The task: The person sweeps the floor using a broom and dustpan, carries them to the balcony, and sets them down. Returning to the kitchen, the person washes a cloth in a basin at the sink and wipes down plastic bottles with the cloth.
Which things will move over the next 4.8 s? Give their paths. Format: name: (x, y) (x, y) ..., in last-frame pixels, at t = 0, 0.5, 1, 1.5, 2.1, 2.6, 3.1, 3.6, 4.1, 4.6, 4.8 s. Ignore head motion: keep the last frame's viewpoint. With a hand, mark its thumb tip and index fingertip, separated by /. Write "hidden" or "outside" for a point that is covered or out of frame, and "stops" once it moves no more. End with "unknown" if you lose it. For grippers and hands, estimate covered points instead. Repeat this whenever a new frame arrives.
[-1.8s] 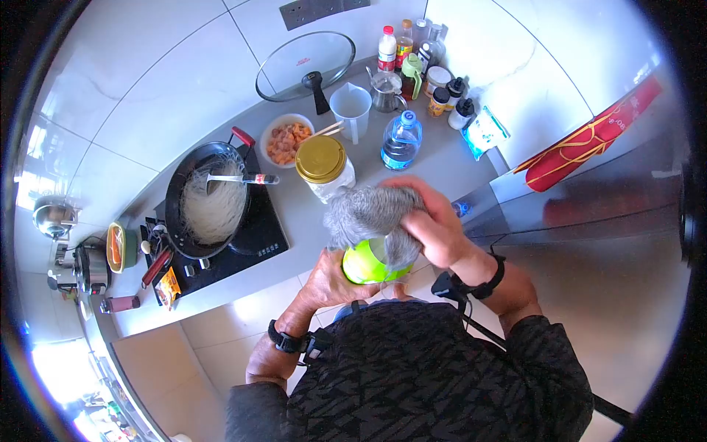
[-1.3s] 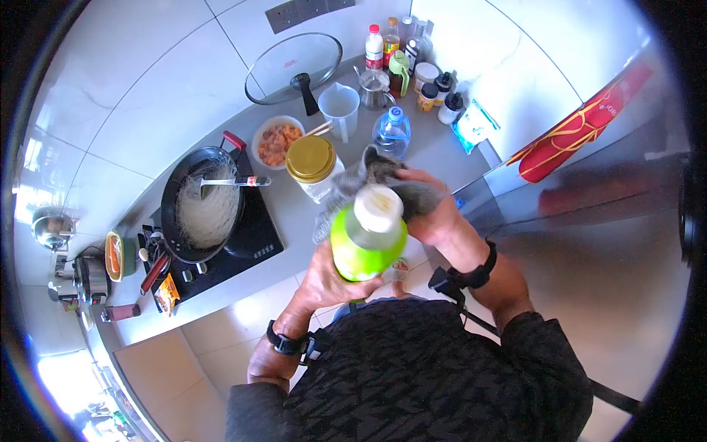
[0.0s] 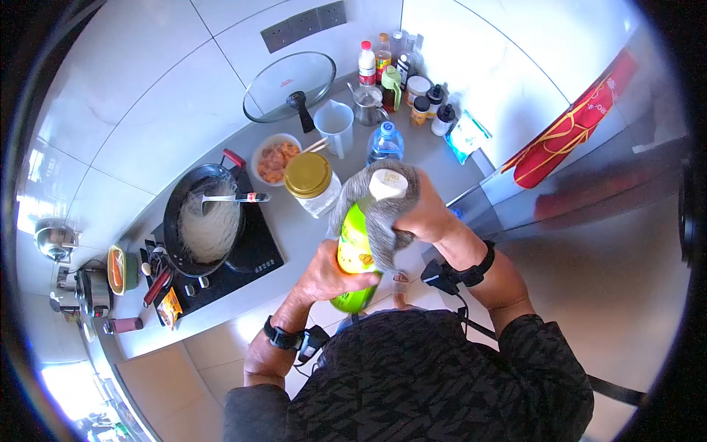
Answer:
green plastic bottle with white cap: (359, 241) (355, 231) (366, 255) (367, 228) (375, 254) (369, 210) (397, 283) (365, 204) (373, 250) (384, 268) (370, 268)
gray cloth: (380, 212) (381, 201) (392, 225) (388, 196) (395, 218) (383, 219) (388, 237) (379, 230) (382, 251) (384, 252) (395, 307)
left hand: (376, 279)/(367, 240) (375, 250)/(339, 211) (388, 285)/(373, 236) (384, 252)/(351, 219) (393, 272)/(367, 235) (389, 252)/(354, 217) (378, 309)/(396, 253) (396, 244)/(355, 201) (358, 214)/(356, 204) (376, 236)/(385, 224) (360, 234)/(368, 224)
right hand: (372, 225)/(363, 185) (383, 177)/(369, 179) (393, 255)/(381, 199) (382, 198)/(372, 187) (395, 200)/(388, 201) (355, 232)/(371, 188) (425, 240)/(394, 201) (351, 249)/(357, 194) (362, 272)/(357, 239) (374, 282)/(360, 245) (388, 324)/(369, 292)

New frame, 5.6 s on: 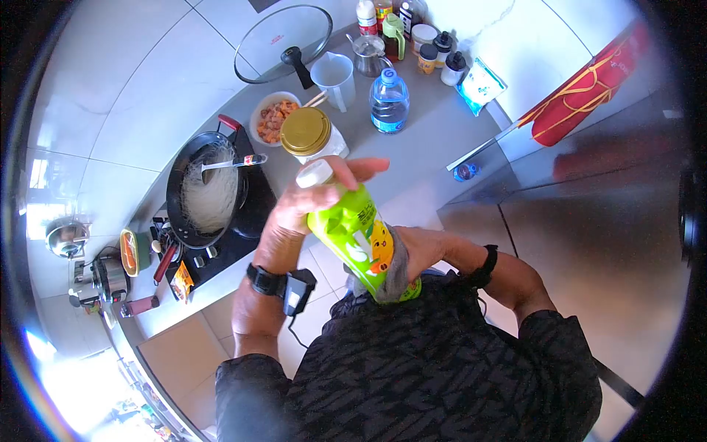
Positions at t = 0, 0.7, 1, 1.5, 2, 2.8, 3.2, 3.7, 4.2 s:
green plastic bottle with white cap: (356, 232) (367, 235) (371, 235) (372, 218) (373, 208) (371, 212) (364, 215) (375, 216) (368, 234)
gray cloth: (389, 271) (367, 215) (368, 214) (398, 250) (429, 172) (365, 169) (391, 188) (380, 170) (384, 222)
left hand: (331, 199)/(361, 184) (363, 178)/(360, 163) (371, 182)/(368, 171) (365, 244)/(365, 180) (399, 243)/(366, 171) (394, 226)/(368, 182) (390, 234)/(352, 171) (400, 227)/(333, 135) (369, 235)/(340, 191)
right hand: (391, 291)/(359, 253) (354, 249)/(347, 193) (362, 251)/(349, 207) (387, 275)/(372, 243) (413, 206)/(398, 183) (364, 176)/(351, 174) (379, 219)/(363, 186) (376, 196)/(362, 153) (373, 248)/(359, 222)

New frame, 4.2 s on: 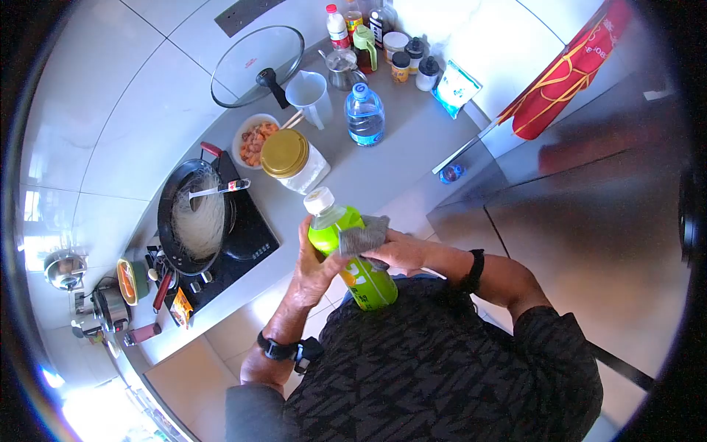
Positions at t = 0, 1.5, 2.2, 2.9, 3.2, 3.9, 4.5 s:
green plastic bottle with white cap: (348, 252) (336, 234) (363, 246) (369, 238) (372, 236) (347, 194) (329, 202)
gray cloth: (365, 239) (383, 244) (379, 265) (391, 250) (395, 237) (378, 189) (398, 229)
left hand: (348, 254)/(319, 212) (313, 214)/(308, 190) (350, 240)/(343, 211) (360, 234)/(353, 204) (377, 241)/(369, 211) (354, 179)/(344, 169) (317, 181)/(308, 167)
right hand: (355, 264)/(341, 240) (376, 218)/(368, 236) (373, 217)/(353, 229) (378, 208)/(362, 222) (378, 210)/(373, 228) (361, 231)/(363, 193) (385, 224)/(389, 225)

